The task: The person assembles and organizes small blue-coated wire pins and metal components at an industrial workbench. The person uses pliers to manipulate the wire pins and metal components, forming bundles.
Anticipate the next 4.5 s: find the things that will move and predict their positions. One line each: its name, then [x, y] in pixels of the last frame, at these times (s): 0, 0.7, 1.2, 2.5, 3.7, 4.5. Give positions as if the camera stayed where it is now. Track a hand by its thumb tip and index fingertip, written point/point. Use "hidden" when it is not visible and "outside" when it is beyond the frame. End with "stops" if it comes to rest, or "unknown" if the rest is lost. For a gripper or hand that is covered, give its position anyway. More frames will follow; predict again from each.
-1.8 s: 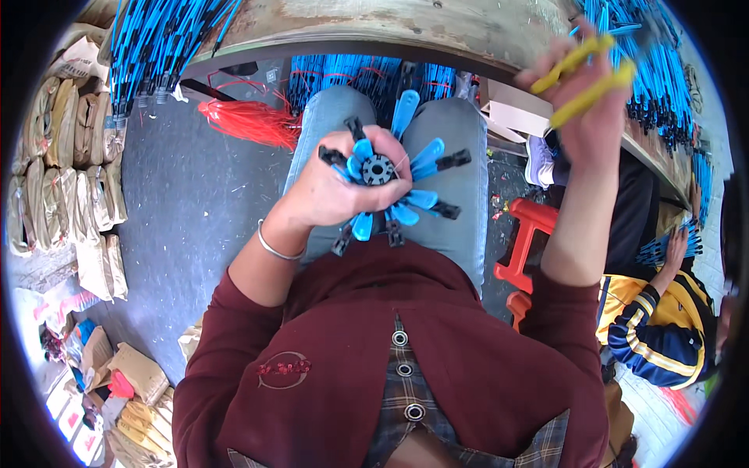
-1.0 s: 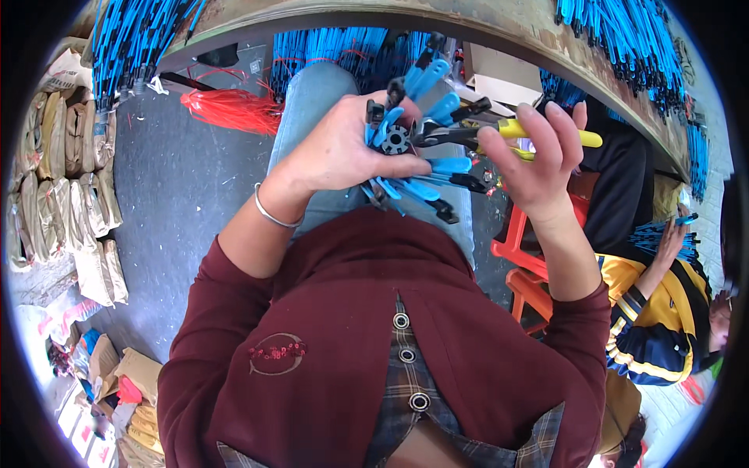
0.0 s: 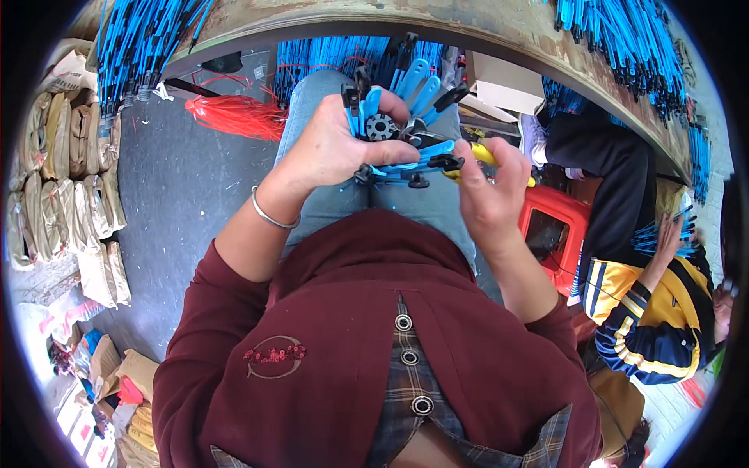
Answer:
blue rib assembly with round gray hub: [392, 129] [373, 129] [365, 142] [367, 141] hidden hidden
yellow-handled pliers: [454, 154] [439, 154] [427, 160] [431, 161] outside outside
left hand: [411, 155]/[400, 122] [389, 175]/[392, 139] [383, 182]/[387, 141] [391, 175]/[383, 140] unknown
right hand: [473, 167]/[459, 141] [454, 205]/[448, 144] [450, 194]/[429, 143] [465, 181]/[447, 144] [517, 40]/[524, 9] outside

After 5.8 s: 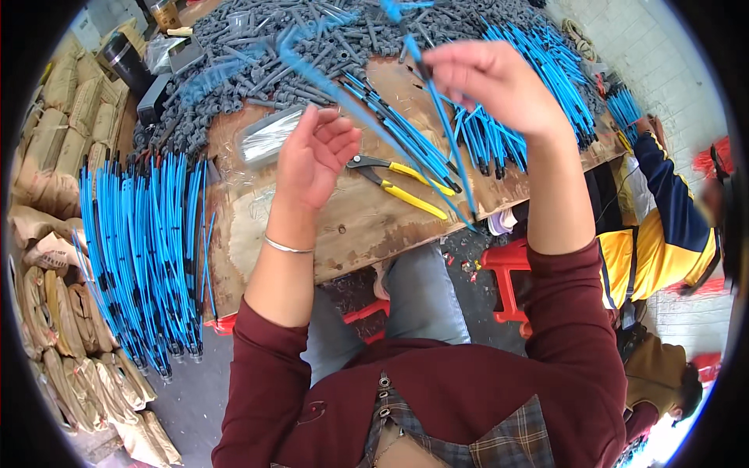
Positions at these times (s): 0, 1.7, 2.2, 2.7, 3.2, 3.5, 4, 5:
bundle of blue ribs with black tips: [435, 123] [379, 194] [386, 189] [376, 189] stops
left hand: [312, 109]/[331, 110] [360, 138]/[375, 140] [347, 135]/[362, 133] [343, 138]/[357, 125] [342, 146]/[355, 136] [336, 125]/[350, 119] [338, 139]/[346, 124] [330, 127]/[343, 120]
right hand: [436, 69]/[422, 59] [450, 40]/[449, 32] [470, 14]/[465, 24] [444, 173]/[450, 167] [445, 157]/[451, 150] [489, 154]/[472, 146] [471, 92]/[476, 94] [400, 153]/[385, 135]

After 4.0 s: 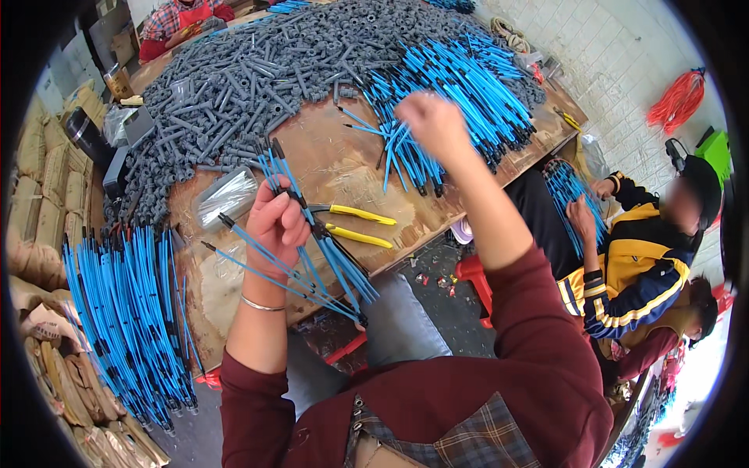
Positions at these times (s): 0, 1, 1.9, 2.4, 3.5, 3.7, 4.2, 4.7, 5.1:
right hand: [394, 123]/[400, 123] [326, 201]/[313, 186] [320, 120]/[320, 115] [332, 201]/[328, 195] [332, 158]/[339, 145] [367, 91]/[369, 92] [323, 206]/[334, 206] [327, 150]/[330, 144] [388, 113]/[374, 112]

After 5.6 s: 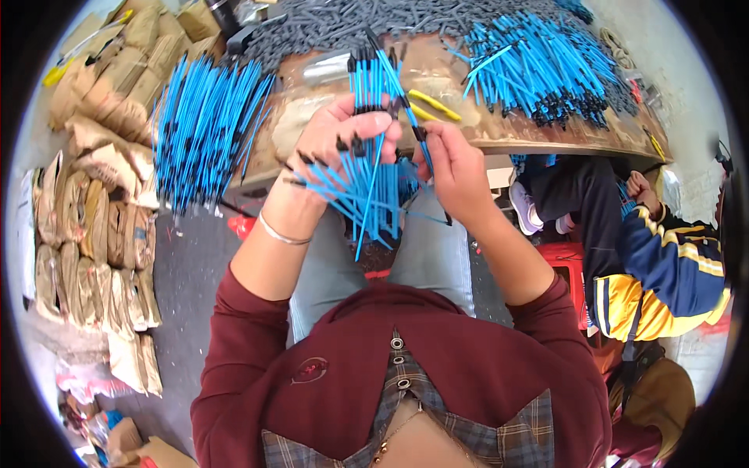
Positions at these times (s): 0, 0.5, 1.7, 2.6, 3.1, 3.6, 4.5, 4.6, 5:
bundle of blue ribs with black tips: [372, 146] [358, 158] [335, 159] [333, 179] [329, 159] [326, 158] [332, 156] stops
thin silver wire: hidden hidden hidden hidden [334, 136] [348, 143] [345, 120] [344, 121] [336, 121]
left hand: [377, 118]/[384, 105] [366, 163]/[367, 150] [347, 161]/[350, 150] [348, 170]/[353, 161] [338, 162]/[344, 150] [336, 161]/[341, 149] [342, 161]/[347, 149] [343, 161]/[348, 150] unknown
right hand: [425, 142]/[416, 134] [412, 125]/[407, 108] [334, 58]/[335, 56] [320, 136]/[318, 128] [360, 143]/[353, 138] [365, 151]/[360, 146] [387, 126]/[360, 114] [387, 123]/[358, 112] [378, 119]/[349, 110]

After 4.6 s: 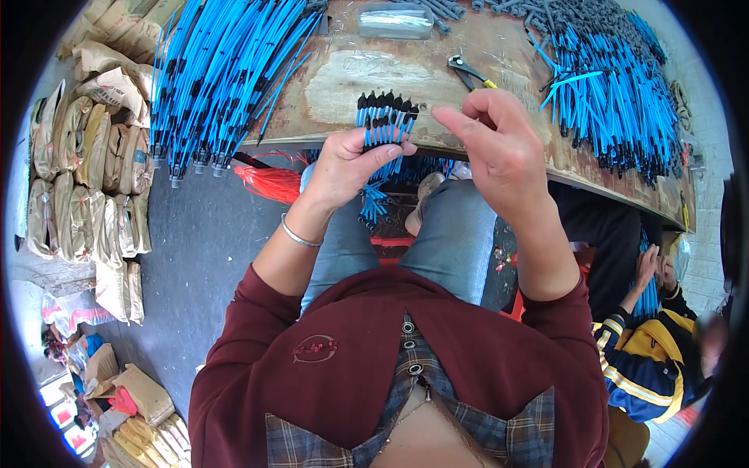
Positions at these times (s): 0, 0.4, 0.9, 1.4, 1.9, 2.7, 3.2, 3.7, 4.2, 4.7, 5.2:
thin silver wire: [419, 111] [410, 109] [407, 111] [403, 111] [400, 111] [394, 108] [397, 113] [394, 110] [397, 111] [393, 106] [391, 108]
right hand: [471, 131]/[444, 109] [463, 123]/[434, 104] [451, 118]/[430, 103] unknown

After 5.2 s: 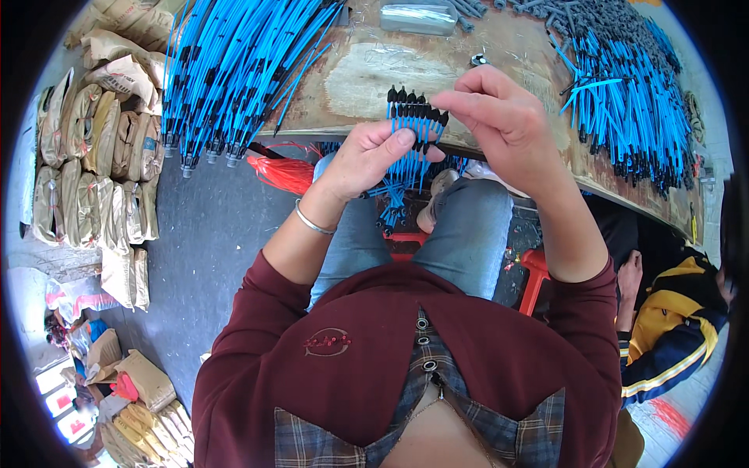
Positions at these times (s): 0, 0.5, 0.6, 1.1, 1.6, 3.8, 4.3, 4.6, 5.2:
bundle of blue ribs with black tips: [412, 137] [410, 140] [411, 140] [406, 158] [406, 158] [410, 149] stops
thin silver wire: [418, 105] [413, 113] [414, 111] [415, 162] [408, 163] [409, 147] [411, 146] [419, 149] [412, 144]
left hand: [409, 132]/[435, 135] [424, 156]/[435, 146] [425, 157]/[436, 146] [418, 168]/[431, 159] [422, 168]/[438, 154] [425, 163]/[438, 151] [428, 162]/[441, 150] stops
right hand: [466, 114]/[442, 99] [457, 117]/[435, 101] [454, 108]/[438, 88] outside/[433, 0] outside [506, 144]/[491, 120] [504, 144]/[488, 116] [501, 141]/[485, 115] [483, 130]/[476, 113]

